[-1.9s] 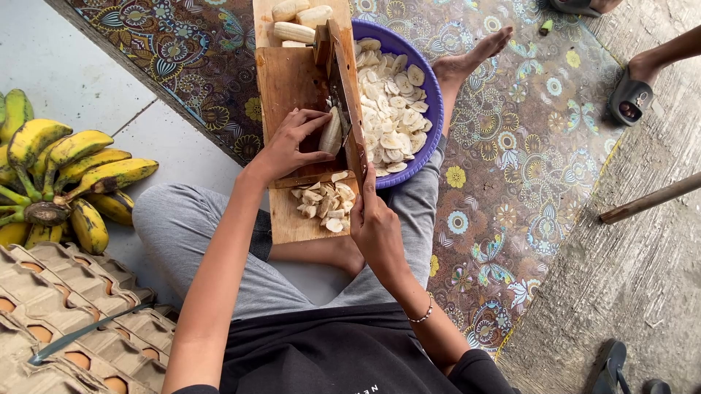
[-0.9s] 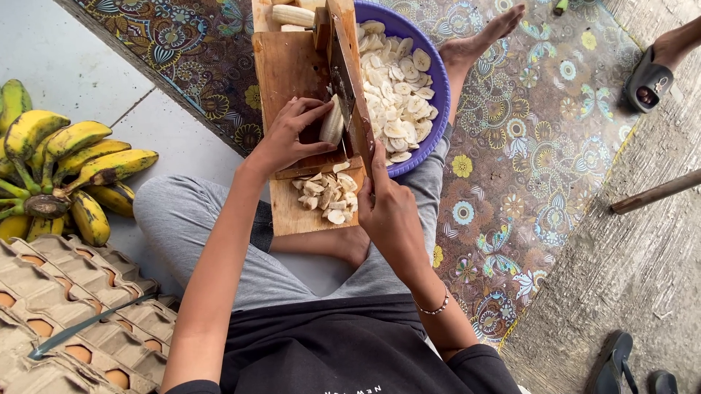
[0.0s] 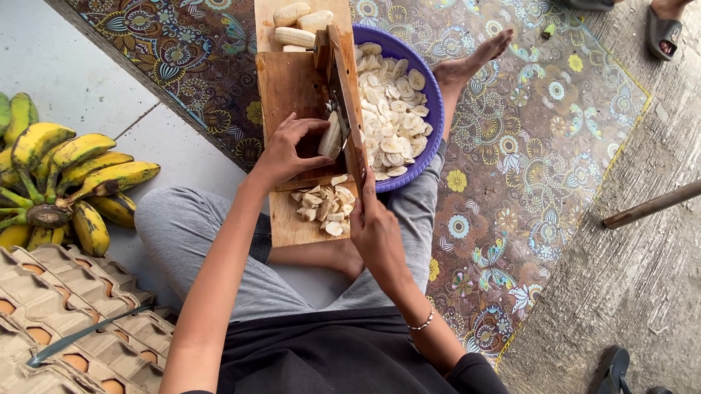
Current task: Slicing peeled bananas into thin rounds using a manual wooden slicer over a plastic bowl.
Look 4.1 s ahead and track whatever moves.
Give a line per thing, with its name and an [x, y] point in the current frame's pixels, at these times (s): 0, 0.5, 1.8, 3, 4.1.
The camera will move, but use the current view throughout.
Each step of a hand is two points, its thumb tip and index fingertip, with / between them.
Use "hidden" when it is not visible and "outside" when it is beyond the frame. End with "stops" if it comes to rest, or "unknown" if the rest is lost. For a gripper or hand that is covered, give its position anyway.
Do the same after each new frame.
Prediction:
right hand: [359, 207]/[369, 168] [365, 197]/[371, 157] [364, 197]/[371, 157] [366, 191]/[372, 149] [361, 202]/[369, 166]

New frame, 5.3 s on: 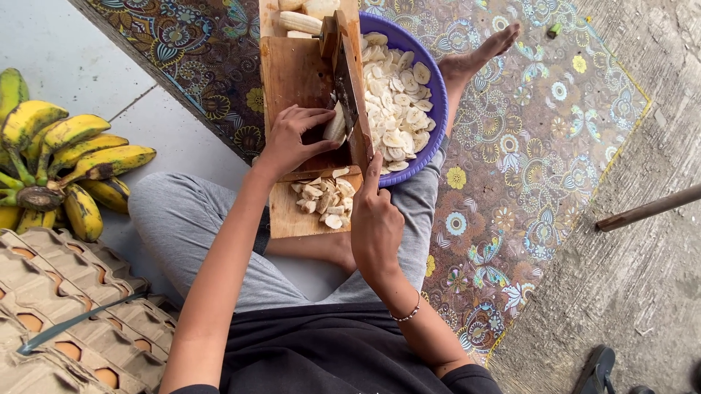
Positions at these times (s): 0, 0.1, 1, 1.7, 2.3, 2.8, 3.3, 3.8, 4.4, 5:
right hand: [365, 192]/[379, 156] [363, 196]/[376, 163] [377, 184]/[391, 142] [356, 199]/[369, 170] [371, 188]/[385, 145] [359, 199]/[374, 165] [361, 199]/[375, 164] [364, 193]/[380, 158] [356, 197]/[372, 168] [363, 192]/[379, 157]

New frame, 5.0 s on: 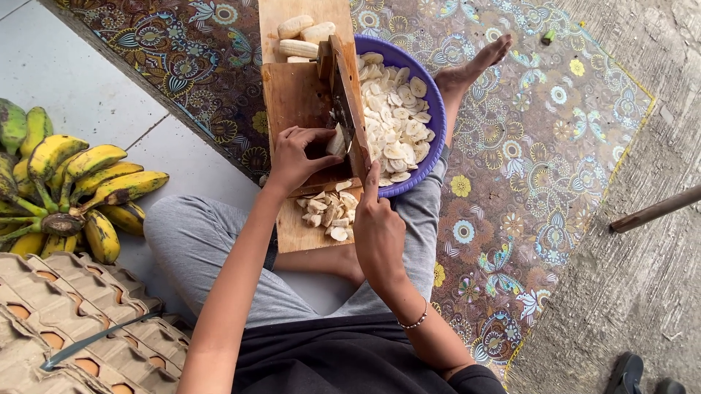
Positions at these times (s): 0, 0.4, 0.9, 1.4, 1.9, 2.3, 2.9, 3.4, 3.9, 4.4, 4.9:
left hand: [340, 160]/[334, 132] [341, 159]/[336, 134] [341, 158]/[332, 139] [340, 157]/[333, 141] [343, 156]/[333, 139] [345, 153]/[332, 129] [342, 167]/[329, 163] [340, 147]/[333, 127] stops
right hand: [364, 202]/[377, 168] [361, 205]/[373, 173] [361, 203]/[376, 172] [370, 192]/[383, 153] [364, 197]/[379, 154] [384, 188]/[383, 165] [360, 195]/[371, 167] [368, 183]/[378, 149] [368, 189]/[377, 151] [360, 204]/[369, 172] [362, 197]/[373, 163]

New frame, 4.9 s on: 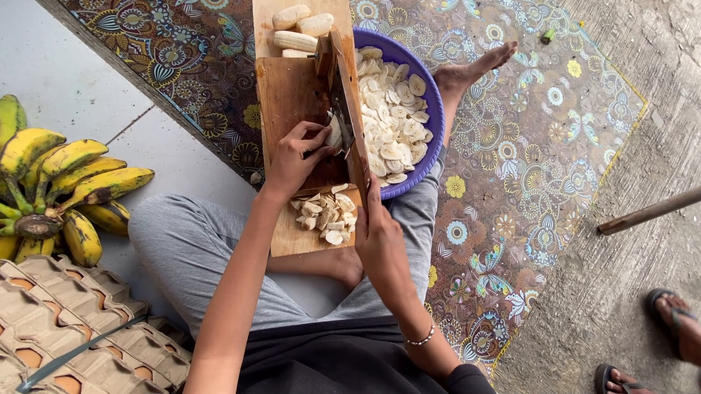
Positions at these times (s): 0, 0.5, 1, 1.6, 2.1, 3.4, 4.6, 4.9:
right hand: [361, 209]/[372, 173] [365, 208]/[376, 171] [355, 217]/[367, 185] [361, 212]/[371, 176] [360, 211]/[373, 177] [354, 219]/[365, 186] [353, 217]/[364, 184] [365, 208]/[376, 168]

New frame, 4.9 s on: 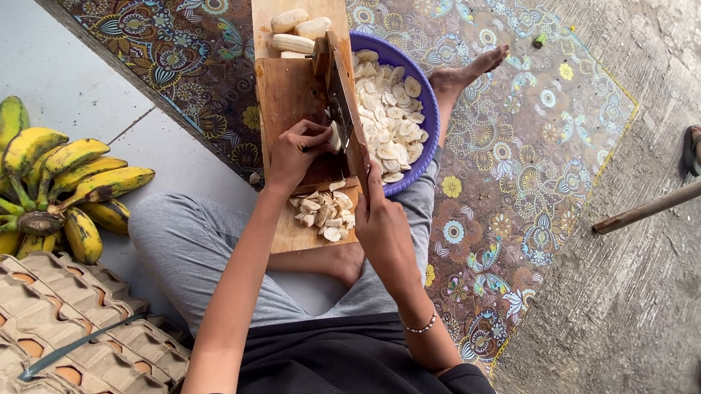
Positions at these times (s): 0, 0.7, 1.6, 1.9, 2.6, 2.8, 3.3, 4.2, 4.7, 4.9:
left hand: [333, 145]/[335, 129] [337, 144]/[333, 130] [335, 145]/[330, 133] [335, 146]/[330, 135] [336, 147]/[333, 142] stops
right hand: [362, 199]/[372, 160] [351, 210]/[363, 178] [356, 209]/[366, 174] [354, 211]/[365, 178] [361, 200]/[373, 164] [355, 207]/[367, 172] [357, 207]/[366, 170] [359, 205]/[368, 170] [353, 212]/[362, 177] [361, 201]/[370, 165]

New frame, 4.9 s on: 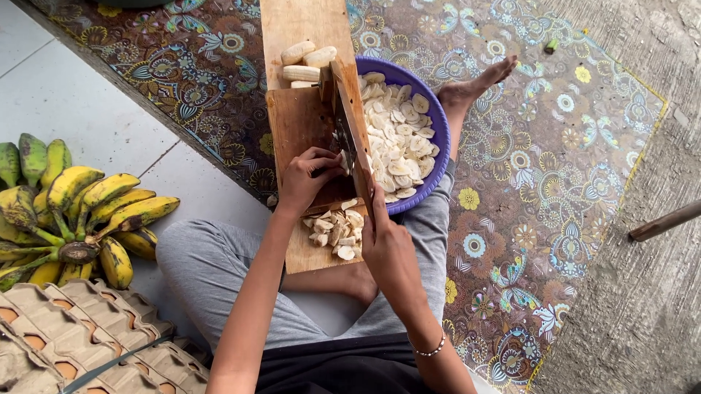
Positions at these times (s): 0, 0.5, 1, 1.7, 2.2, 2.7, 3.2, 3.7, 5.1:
left hand: [342, 168]/[341, 165] [342, 170]/[342, 164] [344, 166]/[340, 160] [342, 162]/[337, 161] [339, 166]/[340, 165] [339, 162]/[344, 160] [340, 164]/[343, 162] [338, 168]/[343, 159] [340, 151]/[335, 154]

